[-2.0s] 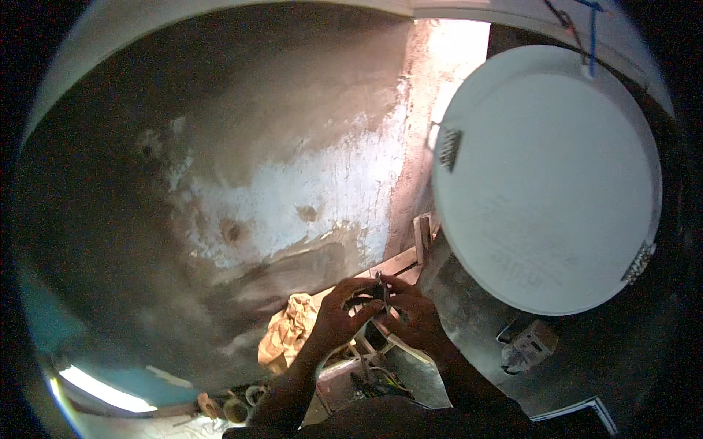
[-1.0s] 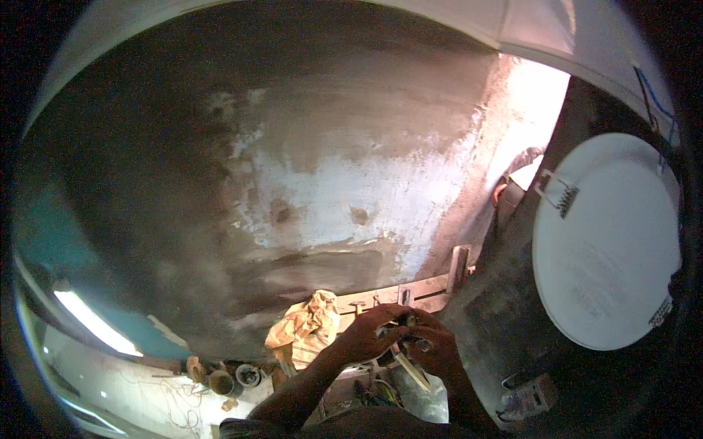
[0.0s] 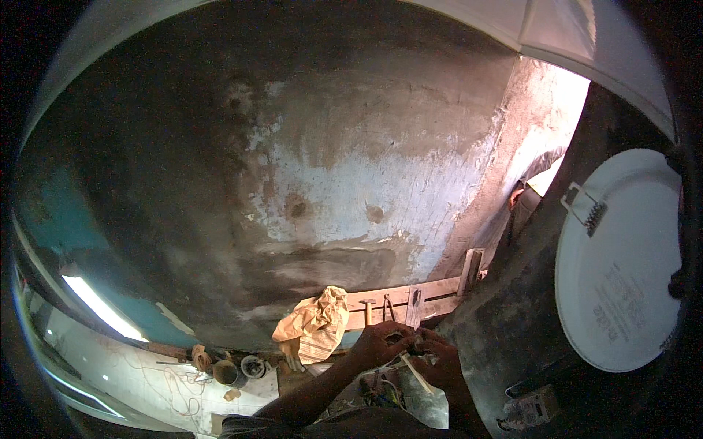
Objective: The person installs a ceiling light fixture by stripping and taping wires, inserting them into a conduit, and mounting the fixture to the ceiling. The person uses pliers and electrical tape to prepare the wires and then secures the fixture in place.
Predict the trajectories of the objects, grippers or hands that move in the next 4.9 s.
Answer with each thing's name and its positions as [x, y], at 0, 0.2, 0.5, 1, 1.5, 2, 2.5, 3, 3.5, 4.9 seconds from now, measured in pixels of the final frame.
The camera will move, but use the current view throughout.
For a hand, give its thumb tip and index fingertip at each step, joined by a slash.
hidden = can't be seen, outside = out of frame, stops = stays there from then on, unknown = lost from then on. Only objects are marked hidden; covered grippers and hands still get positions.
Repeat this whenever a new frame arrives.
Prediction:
black electrical tape roll: [415, 344] [415, 351] [413, 361] [417, 359] [410, 363] [420, 362] [423, 362] [425, 364] [425, 368] [435, 365]
left hand: [410, 342]/[409, 332] [406, 349]/[408, 338] [402, 358]/[404, 350] [411, 358]/[411, 349] [405, 356]/[400, 353] [411, 358]/[412, 357] [425, 365]/[411, 359] [415, 361]/[412, 360] [415, 368]/[412, 365] [430, 358]/[423, 357]
right hand: [412, 361]/[413, 341] [412, 364]/[414, 349] [413, 375]/[412, 362] [415, 374]/[416, 356] [410, 380]/[410, 367] [419, 379]/[417, 370] [415, 382]/[411, 372] [420, 382]/[418, 371] [420, 386]/[416, 375] [428, 383]/[432, 372]

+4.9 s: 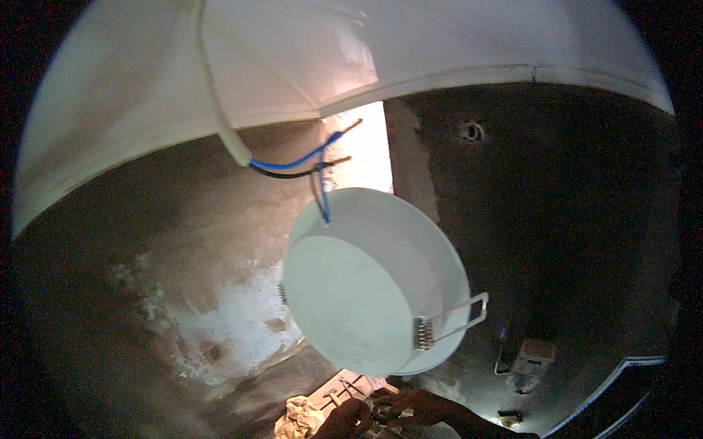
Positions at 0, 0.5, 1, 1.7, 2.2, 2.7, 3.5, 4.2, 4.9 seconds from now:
black electrical tape roll: [381, 413] [384, 357] [385, 190] [350, 188] [313, 149] [316, 162] [293, 129] [336, 159] [319, 149]
round white recessed light fixture: [376, 281] [376, 281] [323, 294] [282, 290] [263, 273] [274, 284] [271, 268] [259, 263] [277, 259]
white cable with blue and black wires: [242, 156] [242, 156] [190, 97] [216, 89] [211, 93] [219, 87] [210, 104] [222, 93] [220, 94]
left hand: [373, 410]/[367, 413] [235, 363]/[216, 351] [294, 170]/[251, 176] [292, 166]/[276, 160] [283, 158]/[271, 136] [294, 162]/[281, 129] [273, 171]/[265, 155] [285, 166]/[282, 150] [278, 154]/[270, 143]
right hand: [386, 427]/[384, 418] [394, 362]/[391, 339] [383, 229]/[373, 188] [347, 230]/[345, 197] [324, 193]/[316, 157] [330, 205]/[321, 176] [311, 182]/[301, 133] [358, 171]/[315, 141] [319, 179]/[323, 132]

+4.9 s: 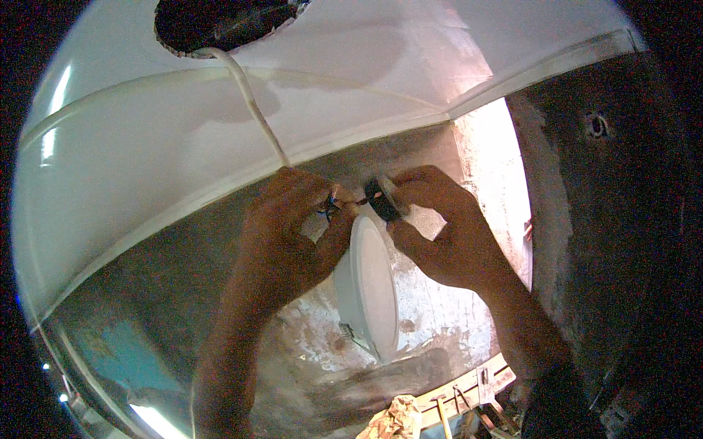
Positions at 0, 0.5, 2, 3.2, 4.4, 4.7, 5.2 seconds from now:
black electrical tape roll: [384, 199] [400, 213] [430, 135] [438, 158] [462, 294] [455, 353] [463, 376]
round white recessed light fixture: [367, 288] [368, 282] [380, 261] [440, 283] [351, 332] stops
white cable with blue and black wires: [285, 161] [284, 159] [296, 144] [289, 112] [248, 113] [248, 113] hidden
left hand: [342, 209]/[332, 201] [338, 204]/[328, 191] [353, 190]/[346, 178] [396, 179]/[385, 142] [377, 328]/[356, 307] [453, 372]/[443, 342] [454, 382]/[454, 369]
right hand: [387, 228]/[386, 181] [395, 228]/[390, 193] [444, 145]/[438, 128] [448, 201]/[443, 168] [469, 297]/[466, 298] [464, 359]/[461, 357] [467, 388]/[469, 380]

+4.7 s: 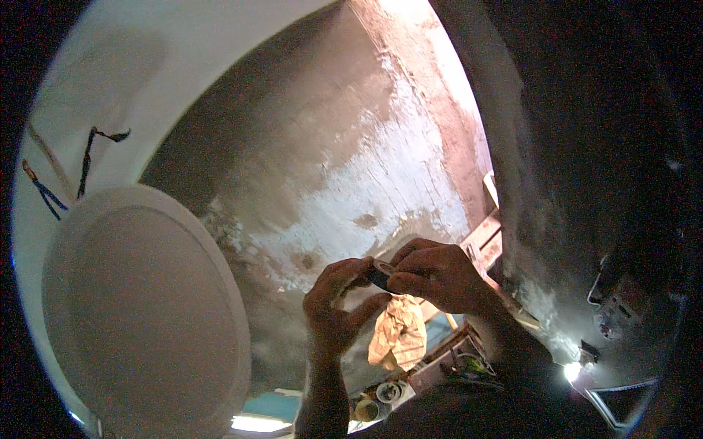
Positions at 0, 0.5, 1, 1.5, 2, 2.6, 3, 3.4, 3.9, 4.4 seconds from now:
black electrical tape roll: [383, 275] [407, 298] [409, 309] [414, 315] [424, 314] [436, 325] [435, 323] [436, 312] [433, 320] [448, 315]
left hand: [386, 299]/[365, 263] [396, 306]/[394, 289] [399, 321]/[399, 296] [398, 318]/[401, 302] [405, 316]/[407, 313] [418, 332]/[417, 331] [413, 329]/[412, 326] [413, 313]/[412, 314] [415, 336]/[405, 330] [430, 315]/[423, 313]
right hand: [392, 285]/[394, 278] [413, 313]/[416, 301] [412, 323]/[418, 313] [419, 327]/[424, 316] [429, 318]/[423, 309] [442, 318]/[435, 321] [439, 315]/[432, 315] [442, 306]/[435, 304] [434, 319]/[429, 312] [452, 313]/[448, 309]

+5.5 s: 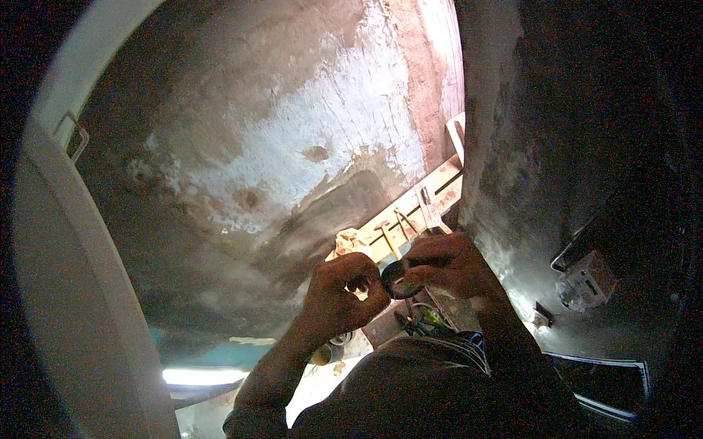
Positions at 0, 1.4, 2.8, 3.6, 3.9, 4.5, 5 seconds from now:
black electrical tape roll: [402, 279] [394, 276] [397, 273] [391, 269] [390, 274] [397, 287] [401, 275]
left hand: [383, 290]/[374, 284] [368, 273]/[365, 274] [369, 265]/[375, 261] [363, 254]/[363, 254] [367, 266]/[367, 257] [378, 275]/[374, 272] [374, 258]/[371, 257]
right hand: [408, 278]/[403, 270] [402, 280]/[398, 271] [405, 272]/[407, 264] [398, 281]/[397, 264] [399, 282]/[400, 267] [398, 290]/[395, 281] [395, 293]/[399, 278]

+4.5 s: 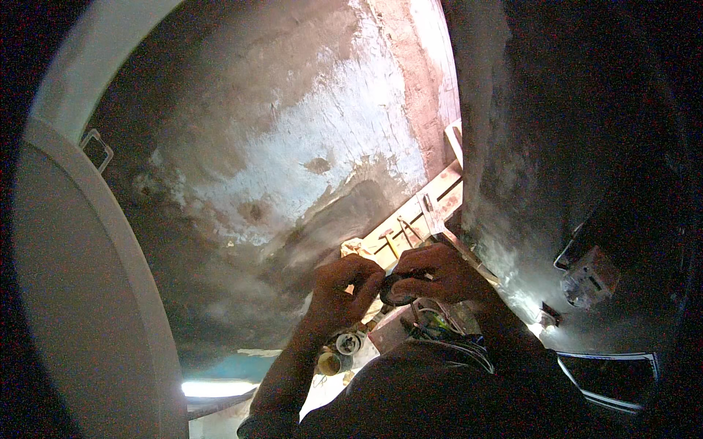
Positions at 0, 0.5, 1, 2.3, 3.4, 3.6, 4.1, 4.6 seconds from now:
black electrical tape roll: [398, 289] [401, 277] [407, 287] outside hidden hidden hidden hidden
round white recessed light fixture: [93, 291] [93, 291] [93, 291] [93, 291] [38, 231] [57, 257] [56, 278] [69, 225]
left hand: [379, 277]/[375, 275] [374, 261]/[372, 261] [387, 291]/[385, 284] unknown
right hand: [398, 291]/[396, 283] [396, 294]/[400, 280] [396, 307]/[396, 292] outside unknown

